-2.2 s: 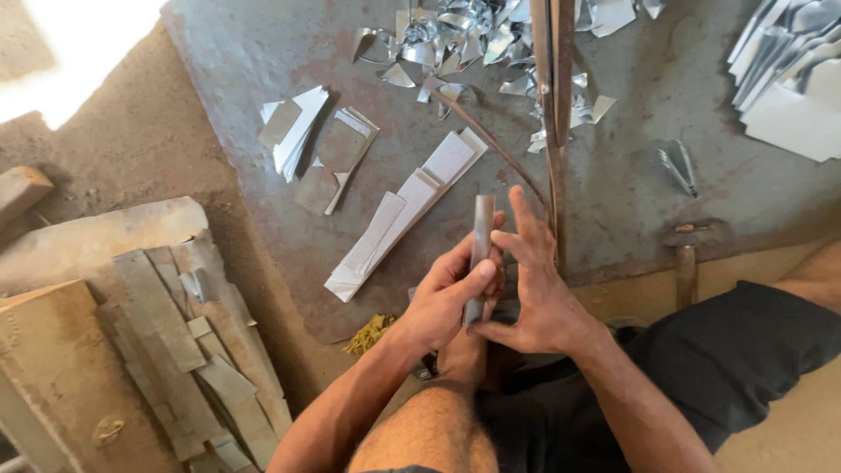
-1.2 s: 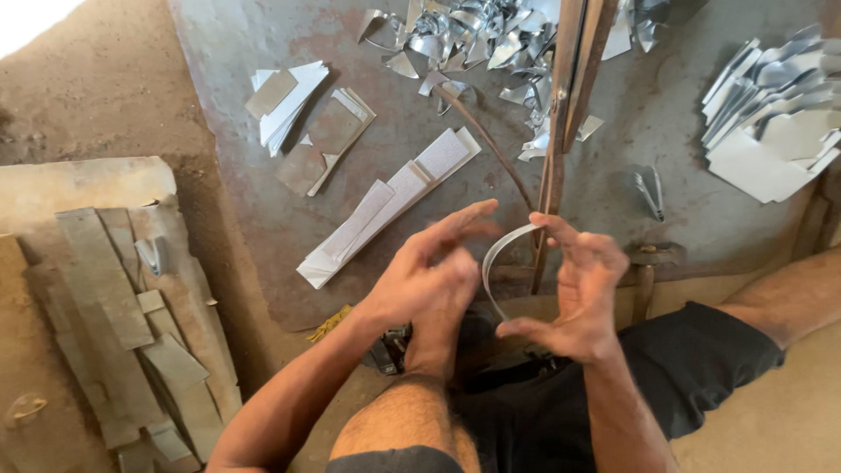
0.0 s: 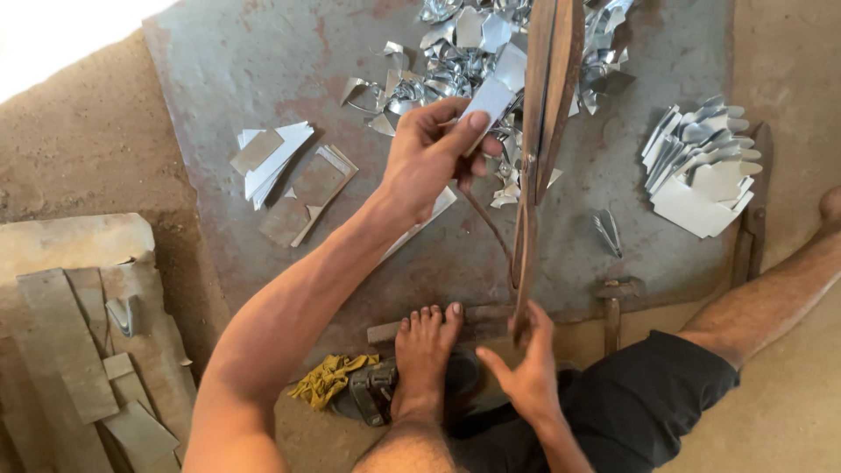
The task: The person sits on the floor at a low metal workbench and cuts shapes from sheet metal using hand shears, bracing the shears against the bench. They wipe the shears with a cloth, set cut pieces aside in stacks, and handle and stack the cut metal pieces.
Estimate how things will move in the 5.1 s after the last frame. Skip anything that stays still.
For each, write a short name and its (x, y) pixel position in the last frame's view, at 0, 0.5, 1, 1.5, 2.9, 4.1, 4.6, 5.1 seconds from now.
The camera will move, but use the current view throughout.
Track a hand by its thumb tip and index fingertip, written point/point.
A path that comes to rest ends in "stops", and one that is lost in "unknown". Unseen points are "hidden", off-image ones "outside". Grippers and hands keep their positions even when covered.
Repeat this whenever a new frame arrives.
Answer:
narrow sheet metal strip: (491, 100) (514, 137) (512, 134) (511, 126) (508, 122) hidden hidden hidden
narrow sheet metal strip: (354, 262) (354, 262) (354, 262) (354, 262) (354, 262) (354, 262) (356, 258) (451, 273)
left hand: (487, 121)/(500, 120) (520, 142)/(530, 143) (516, 141)/(525, 143) (515, 139)/(518, 142) (509, 131)/(506, 131) (356, 281)/(330, 245) (342, 268)/(336, 253) (434, 287)/(430, 237)
right hand: (487, 346)/(527, 304) (508, 392)/(491, 389) (503, 353)/(490, 337) (505, 354)/(491, 341) (498, 335)/(537, 302) (579, 241)/(621, 209) (542, 286)/(561, 266) (428, 369)/(455, 292)

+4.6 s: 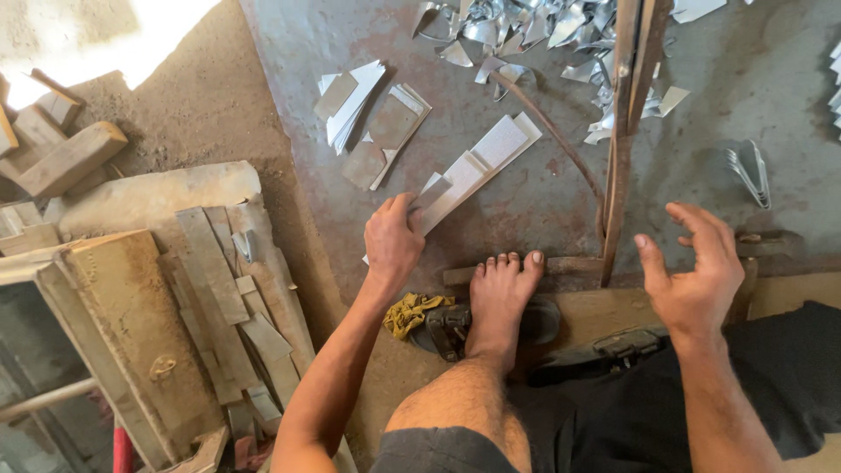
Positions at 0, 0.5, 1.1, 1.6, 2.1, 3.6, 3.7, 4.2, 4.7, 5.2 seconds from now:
narrow sheet metal strip: (420, 201) (499, 219) (541, 233) (567, 232) (575, 205) (599, 47) (599, 47) (599, 30) (601, 27) (591, 38)
left hand: (418, 211)/(413, 196) (501, 233)/(503, 179) (533, 249)/(551, 197) (567, 251)/(574, 219) (567, 194)/(573, 207) (604, 45)/(624, 42) (605, 42)/(620, 35) (605, 37)/(614, 43) (602, 33)/(606, 42) (605, 48)/(595, 55)
right hand: (641, 237)/(670, 215) (492, 315)/(520, 240) (520, 316)/(564, 229) (592, 244)/(600, 223) (603, 247)/(638, 211) (580, 339)/(566, 321) (580, 333)/(565, 314) (585, 322)/(570, 312) (589, 322)/(575, 316) (578, 300)/(582, 289)

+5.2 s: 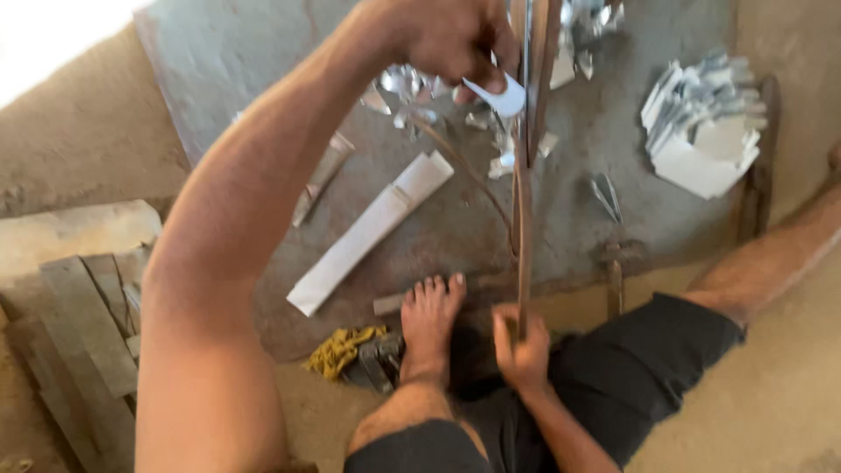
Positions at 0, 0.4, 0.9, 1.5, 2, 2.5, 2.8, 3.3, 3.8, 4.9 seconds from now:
narrow sheet metal strip: (498, 93) (479, 242) (630, 238) (589, 191) hidden hidden hidden hidden hidden hidden
bunch of wide sheet metal strips: (348, 250) (348, 250) (348, 250) (348, 250) (348, 250) (364, 226) (364, 225) (372, 228) (441, 198) (453, 205)
left hand: (504, 102)/(496, 107) (474, 235)/(493, 235) (470, 319)/(473, 294) (454, 323)/(451, 300) (380, 250)/(353, 207) (366, 247)/(347, 219) (365, 247)/(347, 218) (372, 246)/(362, 209) (471, 224)/(439, 142) (488, 227)/(451, 150)
right hand: (498, 315)/(500, 305) (507, 310)/(543, 265) (608, 245)/(620, 231) (578, 210)/(601, 166) (542, 218)/(563, 187) (528, 264)/(544, 239) (528, 265)/(542, 241) (522, 279)/(535, 264) (445, 294)/(456, 248) (460, 286)/(467, 237)

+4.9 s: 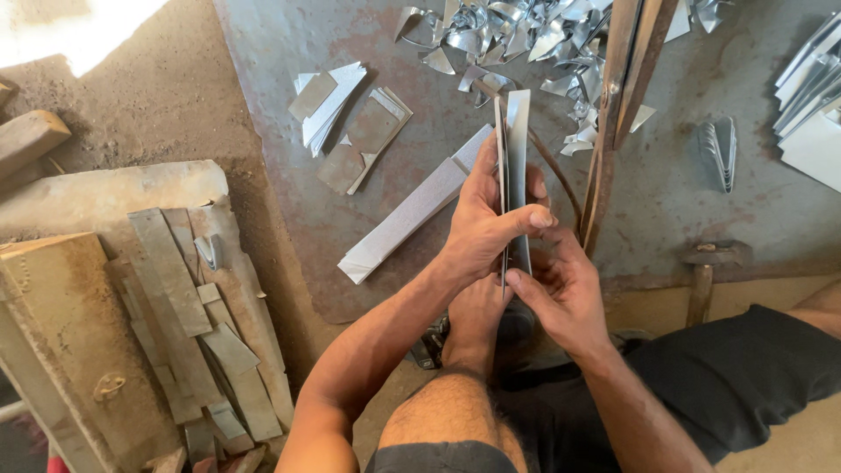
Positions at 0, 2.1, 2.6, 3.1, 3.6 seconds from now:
large rusty hand shears: (610, 116) (610, 116) (614, 122) (630, 127) (625, 119)
bunch of wide sheet metal strips: (513, 188) hidden (519, 138) (520, 114) (521, 110)
left hand: (551, 215)/(519, 121) outside (533, 110)/(551, 42) (558, 86)/(588, 11) (557, 80)/(590, 6)
right hand: (513, 274)/(527, 221) (574, 98)/(711, 1) (546, 346)/(562, 344) (556, 358)/(569, 364) (557, 317)/(551, 296)

